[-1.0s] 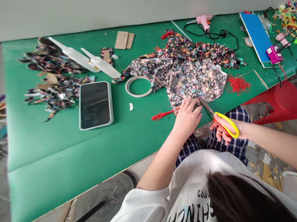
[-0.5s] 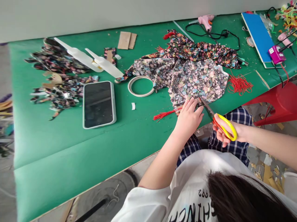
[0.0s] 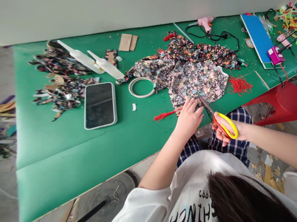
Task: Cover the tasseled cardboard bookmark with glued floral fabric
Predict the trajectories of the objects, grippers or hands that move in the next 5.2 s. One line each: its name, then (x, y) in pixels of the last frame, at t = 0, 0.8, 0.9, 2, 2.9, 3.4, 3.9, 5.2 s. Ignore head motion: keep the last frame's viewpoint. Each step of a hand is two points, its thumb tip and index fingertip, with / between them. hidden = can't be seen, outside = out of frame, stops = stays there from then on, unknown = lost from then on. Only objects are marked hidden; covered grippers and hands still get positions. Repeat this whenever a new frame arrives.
red and yellow scissors: (218, 119) (219, 117) (221, 116) (227, 88) (224, 86) (222, 86) (225, 84) (224, 86)
large floral fabric: (191, 72) (190, 71) (190, 71) (185, 70) stops
left hand: (202, 114)/(202, 108) (203, 114)/(203, 108) (204, 114)/(203, 108) (207, 114)/(201, 101) (210, 112)/(200, 99) (209, 111)/(202, 99) stops
right hand: (213, 112)/(213, 130) (215, 110)/(217, 129) (218, 110)/(220, 128) (226, 95)/(235, 95) (223, 94)/(233, 92) (221, 96)/(229, 93) (224, 92)/(232, 91) (223, 96)/(228, 90)

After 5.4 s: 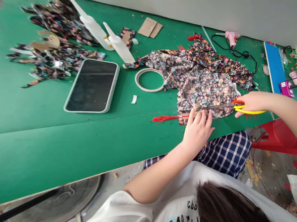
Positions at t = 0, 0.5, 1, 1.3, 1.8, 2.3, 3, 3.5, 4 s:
red and yellow scissors: (236, 106) (235, 108) (233, 108) (232, 108) (237, 108) (232, 108) (230, 107) (229, 107) (225, 106)
right hand: (233, 117)/(239, 110) (231, 120)/(237, 108) (229, 113)/(241, 111) (228, 114)/(240, 111) (231, 116)/(240, 107) (226, 115)/(236, 106) (226, 114)/(235, 104) (224, 114)/(234, 104) (224, 111)/(230, 103)

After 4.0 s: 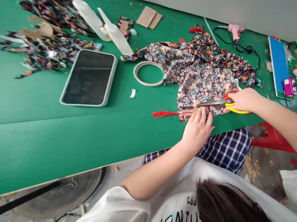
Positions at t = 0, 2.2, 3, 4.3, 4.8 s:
red and yellow scissors: (226, 102) (220, 101) (215, 102) (215, 100) (213, 100)
right hand: (224, 107)/(230, 100) (217, 110)/(222, 102) (215, 106)/(219, 95) (215, 106)/(221, 95) (213, 106)/(218, 96)

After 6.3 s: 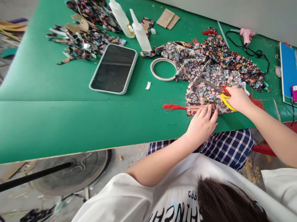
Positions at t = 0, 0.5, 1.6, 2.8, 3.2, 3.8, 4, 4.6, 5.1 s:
red and yellow scissors: (221, 92) hidden (231, 87) stops
cardboard bookmark with red tassel: (194, 109) (210, 109) (198, 106) (166, 113) (170, 114) (176, 115) stops
small floral fabric piece: hidden hidden hidden (207, 110) (206, 110) (204, 109) (209, 110) (216, 111) (216, 111)
white glue bottle with yellow label: (142, 35) (142, 35) (142, 35) (142, 35) (142, 35) (142, 35) (142, 38) (178, 100) (162, 100)
left hand: (216, 123)/(217, 110) (209, 109)/(210, 103) (188, 100)/(185, 101) (130, 112)/(135, 107) (151, 117)/(154, 109) (148, 51)/(130, 13) (150, 39)/(129, 5) (170, 111)/(169, 94) (162, 87)/(159, 95)

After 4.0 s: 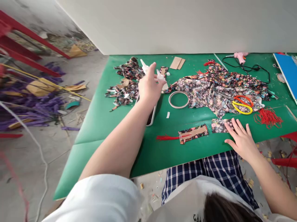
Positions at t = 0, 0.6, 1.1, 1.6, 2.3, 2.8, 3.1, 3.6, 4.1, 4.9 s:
cardboard bookmark with red tassel: (193, 134) (193, 134) (193, 134) (193, 134) (191, 134) (189, 135) (189, 135) (188, 137) (188, 136) (186, 135)
small floral fabric piece: (222, 126) (229, 126) stops
white glue bottle with yellow label: (162, 81) (196, 124) (186, 126) (193, 122) (186, 126) (183, 131) (184, 132) (195, 119) stops
left hand: (167, 81)/(154, 64) (191, 135)/(191, 123) (180, 115)/(178, 121) (178, 141)/(165, 138) (179, 140)/(167, 137) (176, 136)/(174, 137) (177, 136)/(175, 137) (188, 138)/(180, 138) (183, 127)/(186, 132) (182, 125)/(186, 129)
right hand: (225, 139)/(225, 123) (208, 108)/(192, 119) (170, 129)/(182, 125) (184, 115)/(190, 122) (181, 122)/(182, 128) (172, 135)/(181, 132) (172, 135)/(182, 132) (195, 103)/(190, 120) (193, 104)/(189, 119) (193, 104)/(192, 118)

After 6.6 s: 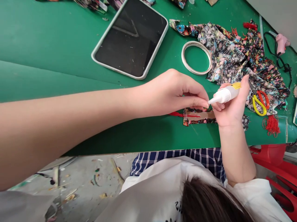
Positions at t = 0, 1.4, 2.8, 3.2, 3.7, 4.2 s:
white glue bottle with yellow label: (228, 93) (231, 92) (239, 84) (242, 89) (246, 91) (247, 91)
left hand: (210, 102)/(206, 109) (211, 103)/(213, 94) (206, 83)/(206, 85) (207, 89)/(211, 87) (206, 85)/(209, 90) (214, 76)/(208, 93)
right hand: (248, 74)/(222, 91) (260, 72)/(228, 87) (255, 86)/(240, 71) (244, 95)/(251, 73) (243, 97)/(256, 76) (243, 97)/(256, 76)

